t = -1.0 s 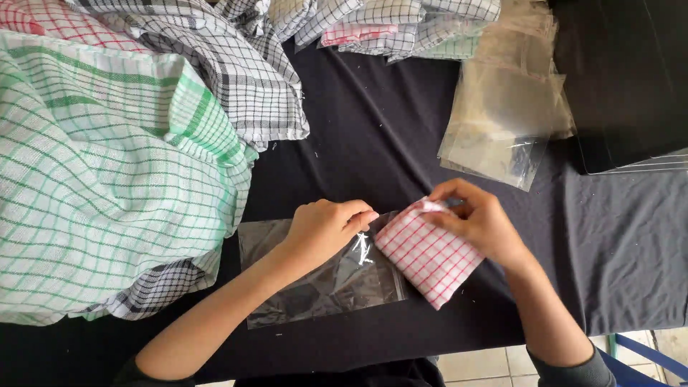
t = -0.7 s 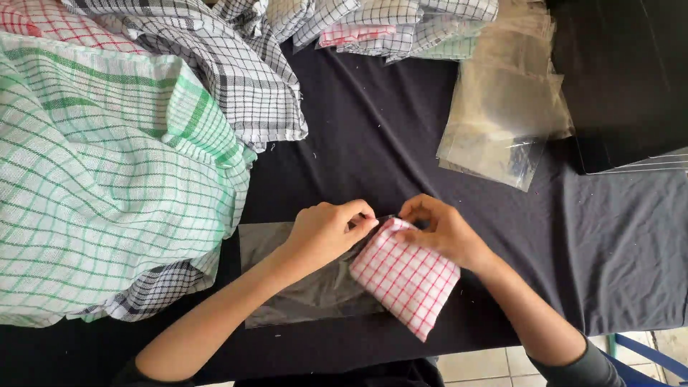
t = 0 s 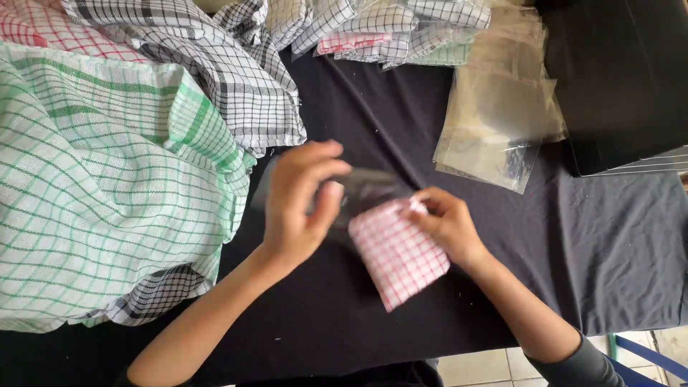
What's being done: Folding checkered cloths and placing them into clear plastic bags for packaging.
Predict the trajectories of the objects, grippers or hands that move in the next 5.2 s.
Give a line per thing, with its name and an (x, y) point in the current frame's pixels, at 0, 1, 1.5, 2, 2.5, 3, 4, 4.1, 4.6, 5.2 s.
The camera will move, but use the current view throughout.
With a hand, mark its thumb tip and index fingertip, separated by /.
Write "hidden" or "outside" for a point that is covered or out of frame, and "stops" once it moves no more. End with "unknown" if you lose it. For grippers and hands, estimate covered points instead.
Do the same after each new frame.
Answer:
folded red-and-white checkered cloth: (399, 253) (402, 253) (394, 242) (383, 210) (382, 204) (382, 211) (386, 220) (381, 219) (369, 230) (374, 220)
clear plastic bag: (335, 204) (345, 170) (347, 160) (335, 140) (340, 169) (335, 171) (360, 212) (359, 212) (384, 229) (383, 219)
left hand: (337, 185)/(344, 168) (387, 232)/(376, 181) (386, 222)/(379, 207) (372, 203)/(357, 159) (391, 240)/(377, 195) (389, 248)/(381, 204) (299, 148)/(347, 168) (301, 150)/(349, 169) (323, 169)/(365, 179) (348, 198)/(345, 168)
right hand: (406, 219)/(407, 207) (411, 210)/(429, 177) (414, 211)/(442, 171) (411, 209)/(392, 219) (399, 211)/(399, 209) (405, 207)/(400, 200) (413, 222)/(412, 210) (407, 221)/(407, 206) (390, 228)/(390, 214) (399, 225)/(400, 221)

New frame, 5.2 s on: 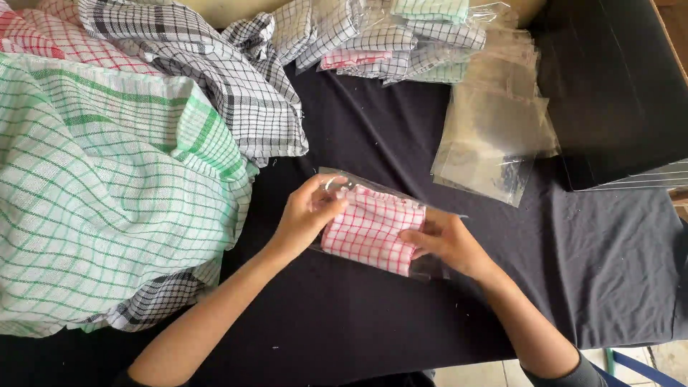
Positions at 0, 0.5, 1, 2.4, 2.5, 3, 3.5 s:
folded red-and-white checkered cloth: (373, 229) (374, 230) (373, 229) (369, 256) (364, 258) (373, 261) (374, 257)
clear plastic bag: (382, 228) (382, 229) (382, 229) (372, 245) (364, 250) (377, 249) (373, 238)
left hand: (348, 207)/(345, 178) (353, 206)/(345, 182) (361, 209)/(353, 177) (363, 243)/(341, 200) (346, 222)/(319, 206) (357, 223)/(347, 206) (343, 205)/(336, 173)
right hand: (398, 234)/(399, 231) (404, 235)/(402, 228) (413, 237)/(406, 228) (414, 224)/(416, 204) (425, 214)/(430, 214) (418, 243)/(425, 237) (428, 218)/(428, 189)

